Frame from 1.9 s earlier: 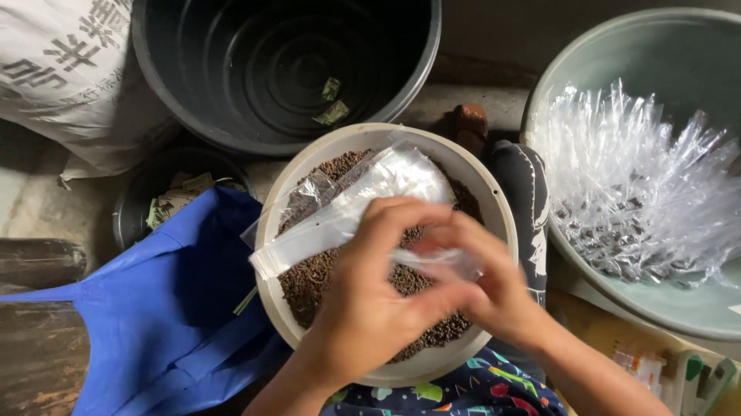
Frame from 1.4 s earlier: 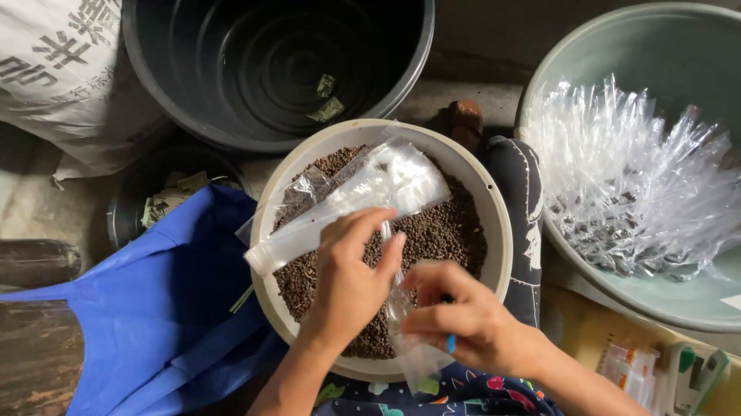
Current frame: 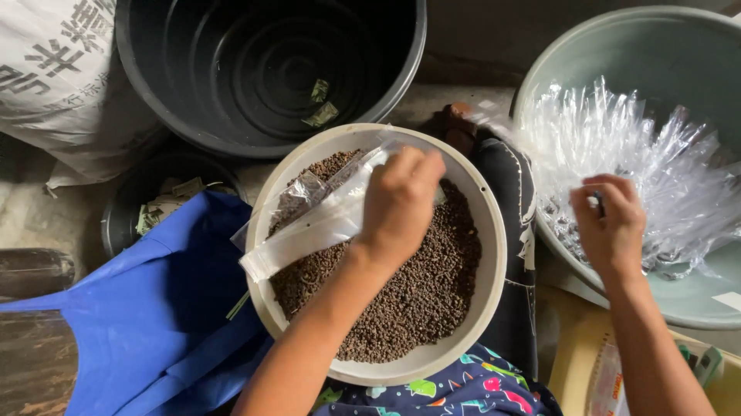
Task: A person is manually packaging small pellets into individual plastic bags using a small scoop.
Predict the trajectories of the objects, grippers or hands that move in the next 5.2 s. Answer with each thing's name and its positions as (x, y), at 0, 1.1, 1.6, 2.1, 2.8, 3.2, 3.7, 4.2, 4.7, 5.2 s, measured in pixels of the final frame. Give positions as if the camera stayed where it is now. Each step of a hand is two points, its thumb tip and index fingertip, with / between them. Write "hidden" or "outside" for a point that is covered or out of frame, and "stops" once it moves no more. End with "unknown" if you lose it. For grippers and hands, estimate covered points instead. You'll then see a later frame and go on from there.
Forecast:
small blue scoop: (599, 206) (398, 242) (432, 233) (436, 273) (442, 336) (443, 228) (464, 242) (508, 238) (547, 234) (381, 252)
small clear plastic bag: hidden (395, 313) (384, 291) (376, 251) (388, 292) (410, 248) (412, 250) (479, 162) hidden hidden
left hand: (429, 172)/(435, 166) (386, 324)/(372, 316) (405, 316)/(382, 301) (394, 270)/(355, 239) (380, 239)/(382, 216) (405, 250)/(409, 250) (416, 269)/(417, 251) (391, 160)/(398, 159) (435, 212)/(439, 208) (331, 384)/(273, 381)
right hand: (572, 199)/(576, 197) (394, 268)/(383, 259) (433, 204)/(422, 225) (385, 291)/(373, 277) (412, 310)/(401, 299) (412, 234)/(417, 234) (431, 252)/(429, 255) (527, 238)/(524, 227) (571, 206)/(538, 211) (378, 264)/(376, 267)

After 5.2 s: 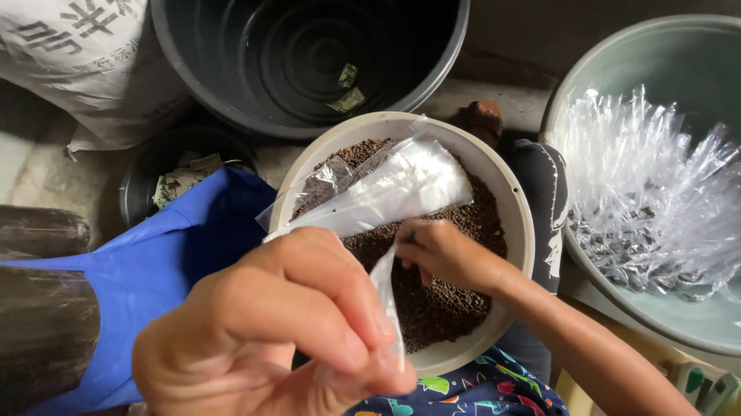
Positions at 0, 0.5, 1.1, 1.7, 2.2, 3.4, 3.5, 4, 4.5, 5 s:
small blue scoop: (406, 240) (474, 248) (480, 264) (485, 247) (488, 235) (612, 230) (537, 231) (397, 256) (502, 240) (504, 280)
small clear plastic bag: (386, 295) (426, 308) (452, 259) (470, 241) (444, 240) hidden hidden hidden hidden hidden
small clear plastic bag: hidden hidden hidden hidden hidden hidden hidden (371, 303) (414, 300) (461, 264)
left hand: (402, 355)/(352, 345) (462, 299)/(439, 263) (493, 274)/(471, 216) (429, 249)/(455, 235) (442, 267)/(442, 247) (468, 197)/(472, 196) (474, 204)/(469, 205) (408, 345)/(337, 317) (456, 291)/(436, 260) (505, 277)/(474, 236)
right hand: (403, 252)/(400, 255) (486, 229)/(467, 246) (452, 263)/(448, 251) (469, 260)/(459, 251) (460, 252)/(451, 253) (631, 206)/(598, 210) (556, 209)/(535, 200) (399, 255)/(400, 265) (498, 241)/(482, 255) (414, 271)/(416, 255)

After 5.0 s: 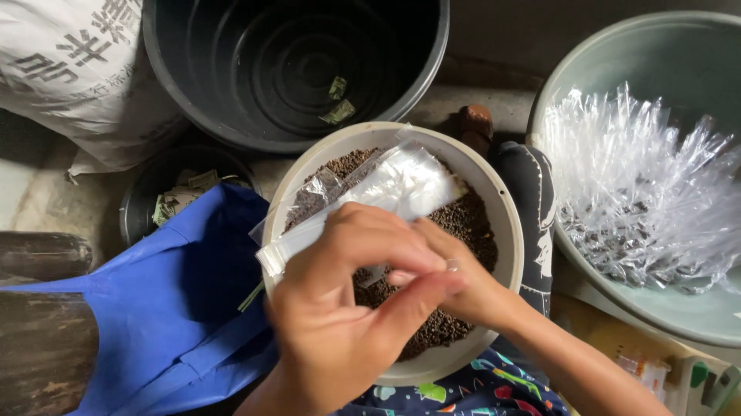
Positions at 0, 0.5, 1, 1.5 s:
small blue scoop: (480, 284) (486, 317) (477, 236) hidden
small clear plastic bag: (434, 272) (411, 253) (435, 251) (448, 246)
left hand: (467, 285)/(430, 247) (392, 215)/(396, 202) (429, 240)/(435, 236) (447, 262)/(447, 243)
right hand: (395, 279)/(397, 263) (466, 302)/(445, 301) (445, 243)/(449, 235) (453, 251)/(451, 229)

